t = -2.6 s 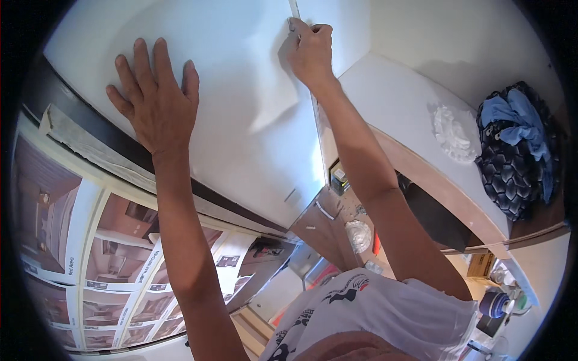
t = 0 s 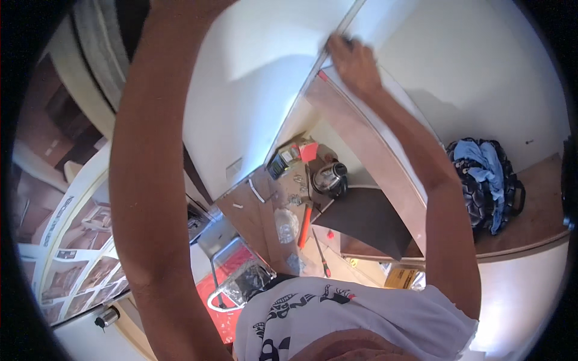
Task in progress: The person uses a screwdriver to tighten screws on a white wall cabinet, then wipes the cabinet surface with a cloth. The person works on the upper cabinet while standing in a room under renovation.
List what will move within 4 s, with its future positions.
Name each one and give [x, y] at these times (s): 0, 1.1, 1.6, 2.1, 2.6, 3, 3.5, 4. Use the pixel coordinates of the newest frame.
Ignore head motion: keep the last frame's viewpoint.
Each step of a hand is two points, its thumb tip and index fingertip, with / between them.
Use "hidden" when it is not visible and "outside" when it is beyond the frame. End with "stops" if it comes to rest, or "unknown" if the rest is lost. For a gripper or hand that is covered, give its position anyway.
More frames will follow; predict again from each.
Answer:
small dark sandpaper piece: [341, 43] [333, 61] [389, 3] [379, 25] outside outside [363, 12] [351, 29]
right hand: [341, 57]/[336, 44] [338, 69]/[332, 55] [382, 9]/outside [387, 38]/[380, 23] outside unknown

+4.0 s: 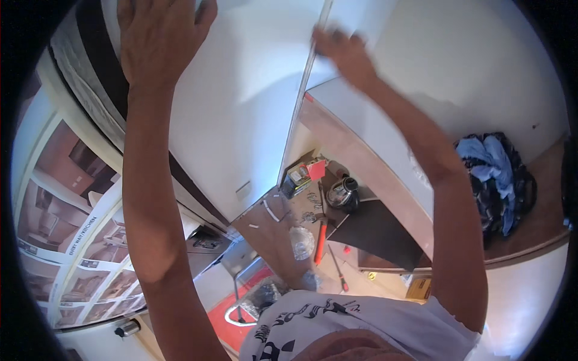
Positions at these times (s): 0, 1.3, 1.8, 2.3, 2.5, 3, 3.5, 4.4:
small dark sandpaper piece: [327, 41] [436, 199] [369, 277] [370, 305] [376, 289] stops
white cloth: [419, 171] [419, 171] [419, 171] [419, 171] [419, 171] [400, 107] [347, 87] [397, 90]
left hand: outside [315, 101]/[317, 93] [238, 292]/[237, 289] [242, 236]/[240, 225] [240, 119]/[237, 97] [233, 53]/[224, 21] [232, 56]/[223, 24] [246, 52]/[240, 20]
right hand: [343, 48]/[322, 31] [438, 215]/[454, 196] [371, 283]/[375, 277] [368, 300]/[371, 299] [373, 258]/[377, 248] [387, 104]/[396, 104] [360, 76]/[354, 69] [393, 96]/[394, 88]

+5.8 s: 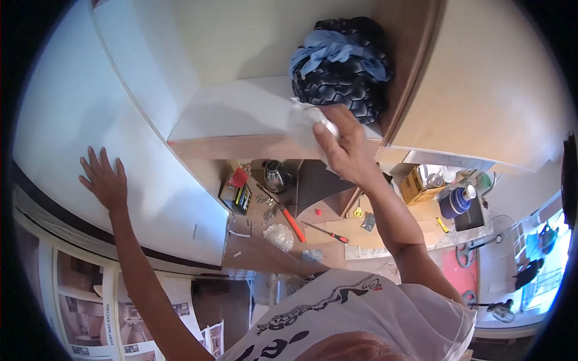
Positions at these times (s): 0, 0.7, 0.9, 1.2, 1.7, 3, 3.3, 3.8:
white cloth: [309, 125] [215, 183] [126, 154] [86, 152] [82, 154] [93, 167] [91, 164] hidden
black patterned backpack with blue cloth: [341, 72] [341, 72] [341, 72] [332, 76] [286, 54] [210, 91] [191, 91] [176, 96]
left hand: [112, 161]/[100, 150] [205, 169]/[196, 152] [114, 149]/[102, 134] [84, 160]/[79, 146] [85, 160]/[81, 143] [90, 174]/[84, 161] [86, 175]/[80, 164] unknown
right hand: [313, 133]/[312, 119] [234, 162]/[232, 146] [310, 39]/[349, 14] [344, 52]/[366, 38] outside [195, 30]/[194, 23] [175, 42]/[174, 35] [286, 169]/[275, 153]

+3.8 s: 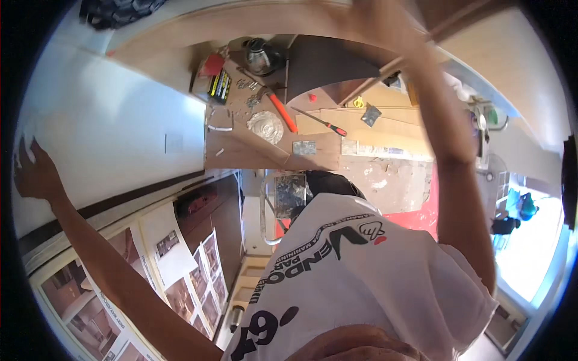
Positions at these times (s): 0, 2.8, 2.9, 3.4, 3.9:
laminate sheet, white with dark back: [330, 63] [357, 176] [360, 186] [426, 201] [450, 229]
right hand: [291, 43]/[270, 17] [408, 218]/[403, 210] [419, 228]/[416, 217] [445, 256]/[449, 248] [473, 257]/[475, 247]

